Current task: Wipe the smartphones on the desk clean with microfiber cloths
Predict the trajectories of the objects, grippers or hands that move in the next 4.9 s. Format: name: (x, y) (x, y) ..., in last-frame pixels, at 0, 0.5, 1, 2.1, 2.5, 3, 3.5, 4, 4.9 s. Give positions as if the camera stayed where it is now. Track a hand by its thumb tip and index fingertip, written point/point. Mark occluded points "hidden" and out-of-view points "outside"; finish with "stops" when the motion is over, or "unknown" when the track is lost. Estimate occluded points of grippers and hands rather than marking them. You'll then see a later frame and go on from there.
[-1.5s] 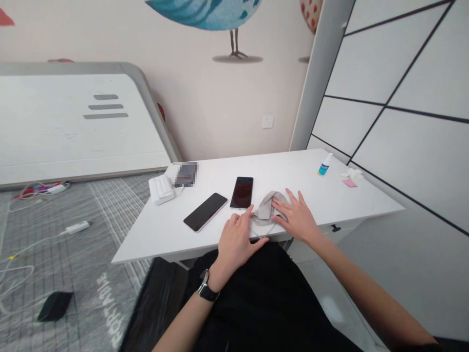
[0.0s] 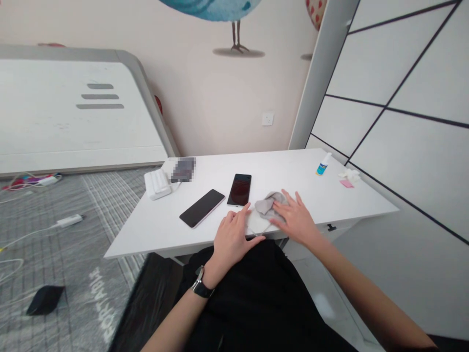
gray microfiber cloth: (271, 205) (264, 214) (259, 224) (265, 214) (258, 226) (262, 216) (269, 203) (255, 226) (268, 209)
right hand: (265, 230)/(265, 213) (263, 234)/(263, 216) (256, 249)/(255, 219) (257, 235)/(260, 214) (253, 240)/(253, 215) (255, 236)/(257, 214) (258, 227)/(260, 214) (264, 227)/(260, 230) (271, 205)/(267, 206)

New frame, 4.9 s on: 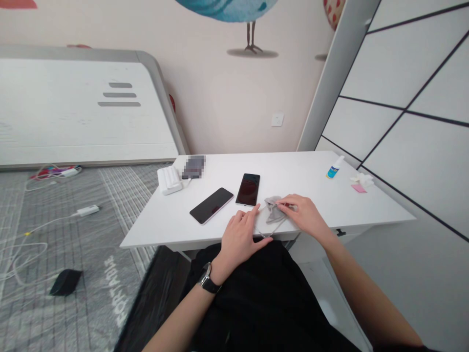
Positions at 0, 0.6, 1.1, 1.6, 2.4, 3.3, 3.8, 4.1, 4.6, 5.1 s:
gray microfiber cloth: (275, 208) (265, 219) (272, 207) (265, 224) (274, 207) (294, 195) (296, 190) (270, 207) (270, 207) (260, 219)
clear phone case: (269, 218) (270, 214) (268, 218) (272, 210) (269, 218) (266, 208) (274, 208) (269, 213) (269, 211) (271, 208)
left hand: (270, 238)/(261, 205) (270, 238)/(260, 205) (271, 237)/(260, 202) (273, 236)/(260, 203) (273, 236)/(260, 203) (257, 230)/(257, 200) (255, 221)/(257, 214) (259, 222)/(256, 228) (257, 223)/(257, 226) (256, 223)/(257, 223)
right hand: (278, 205)/(274, 206) (271, 218)/(265, 217) (267, 213)/(262, 215) (265, 214)/(263, 214) (278, 211)/(275, 214) (298, 187)/(297, 189) (302, 187)/(301, 187) (276, 207)/(270, 205) (277, 209)/(267, 205) (271, 216)/(261, 211)

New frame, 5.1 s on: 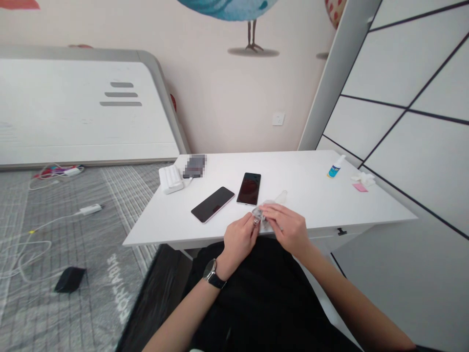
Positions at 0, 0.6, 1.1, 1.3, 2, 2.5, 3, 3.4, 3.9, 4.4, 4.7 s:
gray microfiber cloth: (261, 218) (261, 219) (276, 202) (263, 213) (276, 196) (262, 209) (260, 219) (259, 219) (277, 193) (268, 207) (264, 205)
clear phone case: (272, 207) (272, 207) (271, 210) (271, 204) (269, 205) (268, 205) (271, 205) (271, 205) (270, 206) (267, 210) (257, 213)
left hand: (258, 223)/(258, 222) (259, 224)/(258, 224) (258, 224)/(260, 222) (257, 223)/(257, 223) (257, 222)/(257, 222) (256, 222)/(256, 224) (256, 223)/(256, 224) (256, 223)/(255, 225) (256, 222)/(256, 223) (256, 221)/(256, 224) (250, 211)/(249, 214)
right hand: (272, 215)/(262, 210) (272, 218)/(262, 214) (281, 207)/(274, 202) (274, 213)/(267, 210) (277, 203)/(270, 199) (272, 212)/(263, 207) (269, 215)/(259, 212) (268, 213)/(257, 211) (275, 200)/(268, 196) (272, 205)/(265, 200) (271, 206)/(263, 202)

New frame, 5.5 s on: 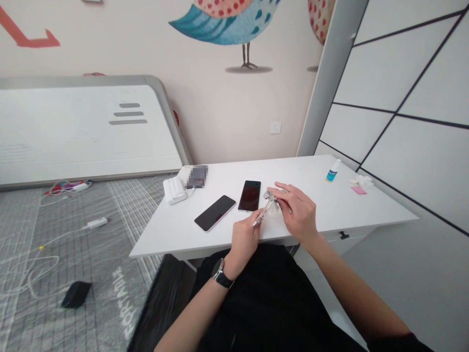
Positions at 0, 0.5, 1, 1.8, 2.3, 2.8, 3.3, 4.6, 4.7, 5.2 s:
gray microfiber cloth: (273, 201) (262, 229) (271, 212) (268, 217) (263, 226) (273, 211) (257, 222) (294, 201) (276, 215) (267, 223)
clear phone case: (265, 211) (270, 213) (266, 218) (267, 217) (273, 214) (268, 217) (267, 211) (279, 214) (275, 215) (275, 217)
left hand: (257, 219)/(264, 220) (257, 223)/(264, 227) (258, 223)/(267, 221) (260, 223)/(268, 220) (258, 224)/(266, 220) (258, 224)/(267, 216) (257, 222)/(262, 226) (265, 228)/(265, 231) stops
right hand: (274, 209)/(265, 205) (271, 217)/(260, 212) (276, 215)/(266, 211) (275, 215)/(265, 210) (272, 221)/(264, 216) (277, 218)/(266, 212) (266, 225)/(252, 221) (302, 205)/(291, 193) (283, 216)/(268, 206) (261, 233)/(262, 210)

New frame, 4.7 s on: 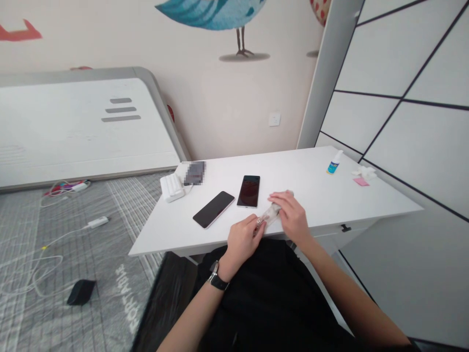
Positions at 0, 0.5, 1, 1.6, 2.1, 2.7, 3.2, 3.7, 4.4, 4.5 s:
gray microfiber cloth: (275, 209) (266, 217) (269, 220) (255, 225) (260, 226) (279, 206) (279, 205) (273, 217) (280, 208) (275, 211)
right hand: (282, 210)/(267, 200) (260, 227)/(260, 204) (258, 234)/(262, 207) (247, 250)/(248, 218) (254, 244)/(253, 216) (269, 217)/(270, 195) (270, 216)/(272, 193) (266, 227)/(267, 201) (271, 220)/(272, 196) (269, 223)/(271, 197)

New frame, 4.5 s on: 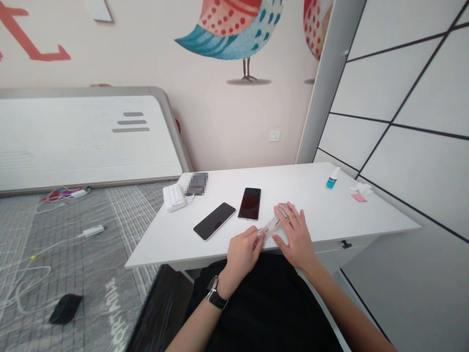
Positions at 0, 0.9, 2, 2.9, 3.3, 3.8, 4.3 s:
gray microfiber cloth: (277, 224) (261, 236) (269, 227) (276, 220) (270, 226) (272, 223) (275, 222)
left hand: (262, 235)/(262, 242) (261, 236)/(261, 241) (262, 235)/(262, 240) (263, 228)/(266, 220) (264, 235)/(267, 235) (263, 234)/(265, 243) (264, 233)/(266, 240)
right hand: (270, 236)/(273, 210) (261, 253)/(258, 224) (264, 244)/(264, 218) (280, 223)/(279, 208) (261, 237)/(260, 217) (262, 227)/(261, 210) (262, 225)/(269, 200)

